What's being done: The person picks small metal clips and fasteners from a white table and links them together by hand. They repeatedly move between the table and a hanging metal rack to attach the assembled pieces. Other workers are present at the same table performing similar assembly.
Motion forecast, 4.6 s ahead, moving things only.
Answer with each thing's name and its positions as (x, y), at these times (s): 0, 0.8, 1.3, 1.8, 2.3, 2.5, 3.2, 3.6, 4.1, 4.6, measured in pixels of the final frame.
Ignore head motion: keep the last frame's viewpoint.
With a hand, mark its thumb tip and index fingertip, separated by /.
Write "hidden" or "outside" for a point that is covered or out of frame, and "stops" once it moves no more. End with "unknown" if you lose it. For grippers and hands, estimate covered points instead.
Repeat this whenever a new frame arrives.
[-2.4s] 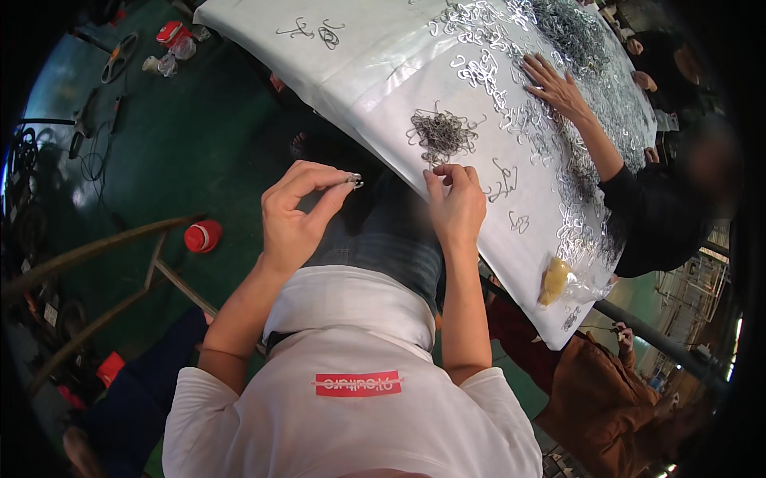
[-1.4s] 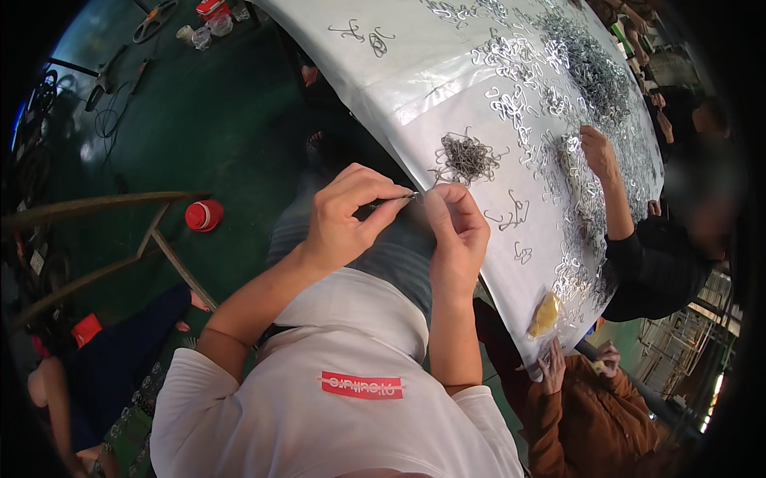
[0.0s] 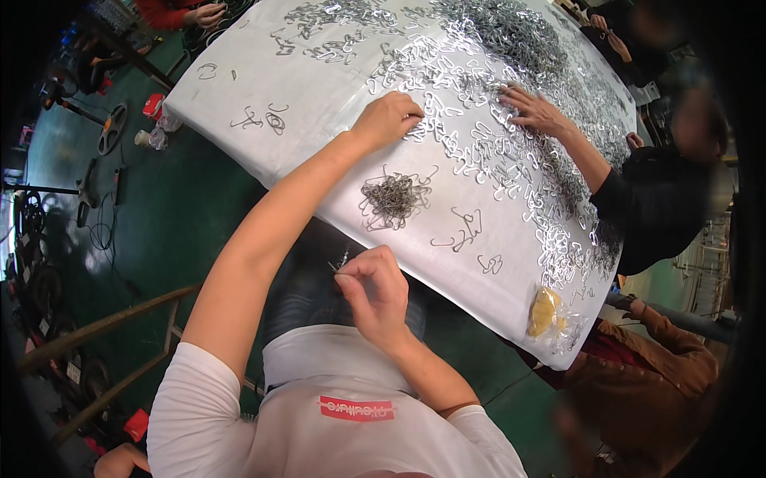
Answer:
chain of metal clips and hooks: (340, 263) (329, 274) (350, 269) (342, 273) (295, 276) (280, 275) (162, 251) (111, 251) (69, 265) (44, 365)
flat silver clip: hidden (436, 118) (354, 205) (342, 266) hidden hidden hidden hidden hidden hidden
thin wire hook: hidden hidden hidden (462, 242) (461, 219) (480, 201) (105, 292) (61, 270) hidden hidden
left hand: (417, 120)/(417, 114) (431, 126)/(432, 126) (349, 211)/(349, 201) (329, 273)/(328, 264) (272, 262)/(268, 254) (251, 257)/(248, 249) (160, 255)/(152, 252) (119, 258)/(109, 263) (81, 269)/(72, 276) (56, 374)/(52, 380)
right hand: (339, 276)/(346, 273) (335, 282)/(341, 280) (354, 277)/(360, 274) (358, 272)/(367, 267) (461, 197)/(467, 198) (482, 177)/(481, 188) (144, 234)/(154, 228) (97, 227)/(105, 226) (54, 257)/(58, 255) (34, 363)/(36, 360)

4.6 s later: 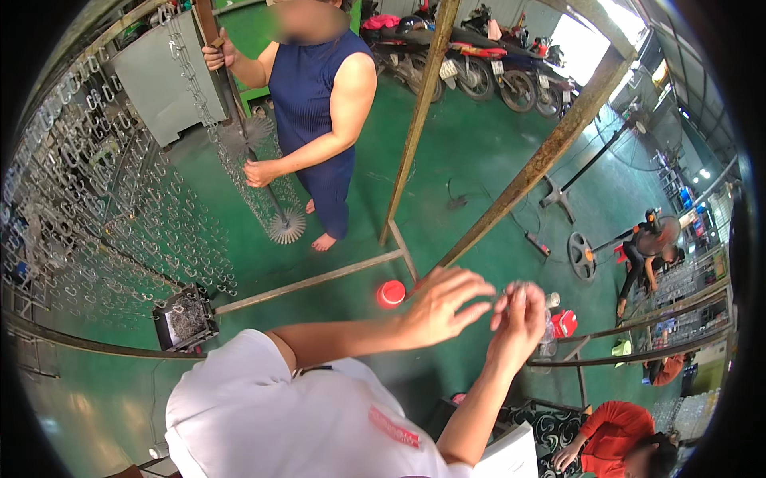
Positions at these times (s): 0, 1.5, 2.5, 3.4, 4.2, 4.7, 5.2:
chain of metal clips and hooks: (503, 306) (410, 87) (390, 75) (388, 85) (391, 109) (382, 121) (377, 125)
left hand: (483, 308)/(488, 293) (332, 254)/(327, 244) (327, 256)/(323, 247) (325, 270)/(322, 263) (338, 279)/(334, 272) (340, 294)/(336, 288) (345, 301)/(341, 295)
right hand: (521, 289)/(519, 286) outside outside (393, 60)/(401, 56) (391, 105)/(394, 101) (379, 154)/(382, 144) (374, 152)/(378, 150)

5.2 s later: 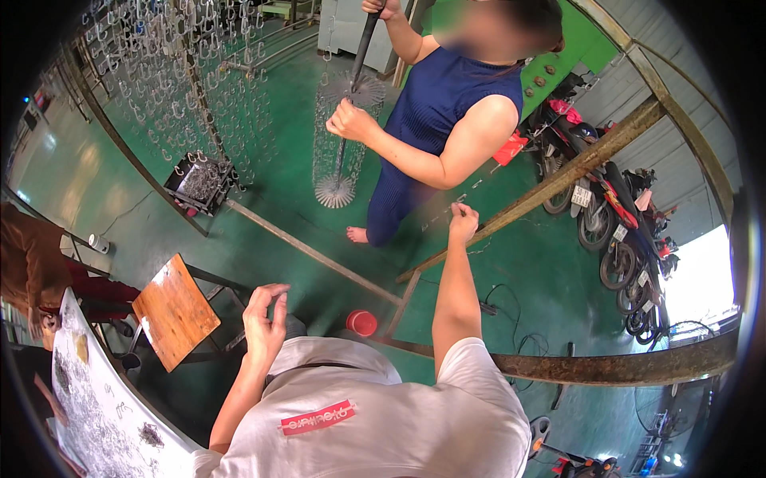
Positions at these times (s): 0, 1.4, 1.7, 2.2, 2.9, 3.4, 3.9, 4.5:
chain of metal clips and hooks: (436, 219) (195, 350) (160, 364) (157, 416) (171, 443) (193, 465) (192, 461) (191, 457)
left hand: (283, 297)/(285, 289) (153, 441)/(147, 451) (184, 451)/(174, 454) (165, 454)/(166, 458) (173, 450)/(168, 448) (198, 466)/(193, 467) (200, 462)/(194, 465) (198, 458)/(192, 460)
right hand: (452, 205)/(458, 207) (184, 324)/(187, 320) (156, 356)/(156, 354) (150, 401)/(145, 400) (179, 440)/(176, 438) (167, 430)/(156, 427) (137, 428)/(132, 428) (174, 452)/(174, 447)

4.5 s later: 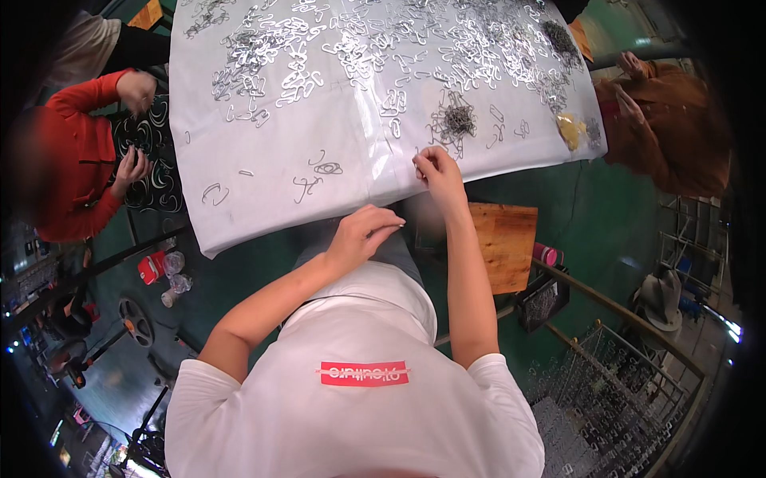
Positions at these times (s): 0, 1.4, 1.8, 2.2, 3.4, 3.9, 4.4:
chain of metal clips and hooks: (402, 223) (421, 219) (415, 215) (416, 207) (409, 211) (412, 213) (417, 210)
left hand: (393, 229)/(399, 220) (381, 107)/(384, 102) (410, 183)/(414, 170) (410, 206)/(412, 199) (401, 213)/(402, 206) (388, 182)/(397, 172) (385, 127)/(395, 122)
right hand: (413, 158)/(416, 161) (430, 228)/(434, 226) (423, 219)/(427, 217) (415, 215)/(421, 212) (422, 215)/(423, 209) (423, 220)/(428, 217) (420, 222)/(426, 218)

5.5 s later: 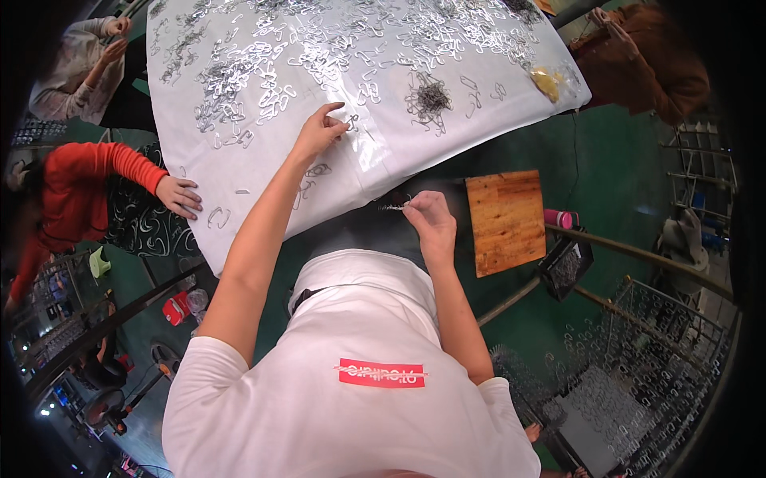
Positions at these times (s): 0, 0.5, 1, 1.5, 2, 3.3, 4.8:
chain of metal clips and hooks: (394, 207) (402, 198) (400, 200) (410, 186) (407, 190) (403, 203) (411, 197)
flat silver clip: (352, 122) (345, 120) (404, 171) hidden hidden hidden hidden
thin wire hook: hidden hidden hidden hidden (416, 125) (419, 173) hidden
left hand: (348, 129)/(346, 111) (342, 113)/(346, 98) (397, 172)/(401, 167) (403, 188)/(403, 183) (398, 195)/(399, 189) (396, 209)/(396, 202) (383, 134)/(386, 126)
right hand: (404, 210)/(407, 205) (407, 206)/(410, 202) (409, 202)/(412, 198) (413, 195)/(416, 186) (415, 135)/(419, 132) (421, 172)/(419, 169) (421, 203)/(424, 200)

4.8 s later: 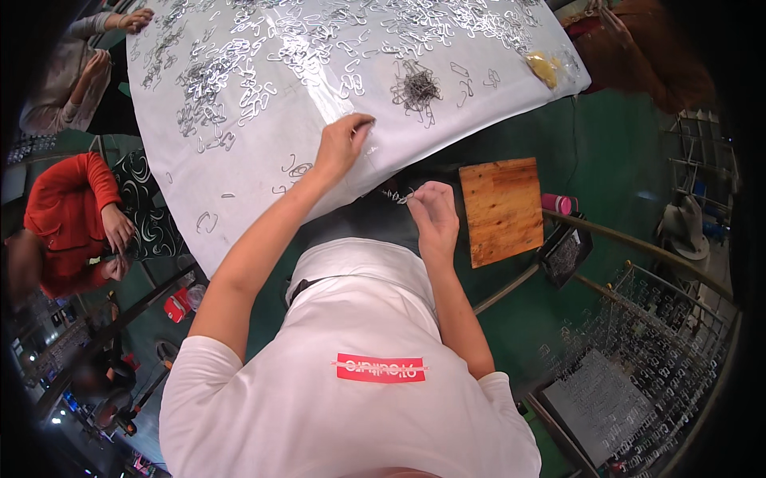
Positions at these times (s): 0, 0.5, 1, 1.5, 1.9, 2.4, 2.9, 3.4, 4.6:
chain of metal clips and hooks: (397, 196) (398, 194) (389, 183) (384, 184) (384, 188) (390, 192) (395, 189) (404, 187) (396, 181)
left hand: (368, 128)/(371, 119) (390, 188)/(395, 179) (382, 188)/(386, 177) (376, 189)/(380, 178) (378, 192)/(384, 182) (385, 196)/(385, 178) (373, 162)/(374, 147) (350, 97)/(345, 93) (390, 187)/(391, 181)
right hand: (408, 202)/(411, 198) (400, 198)/(401, 192) (423, 117)/(429, 118) (423, 111)/(427, 107) (423, 117)/(430, 110) (404, 194)/(406, 190) (415, 195)/(421, 192) (412, 197)/(418, 190) (436, 118)/(443, 115)

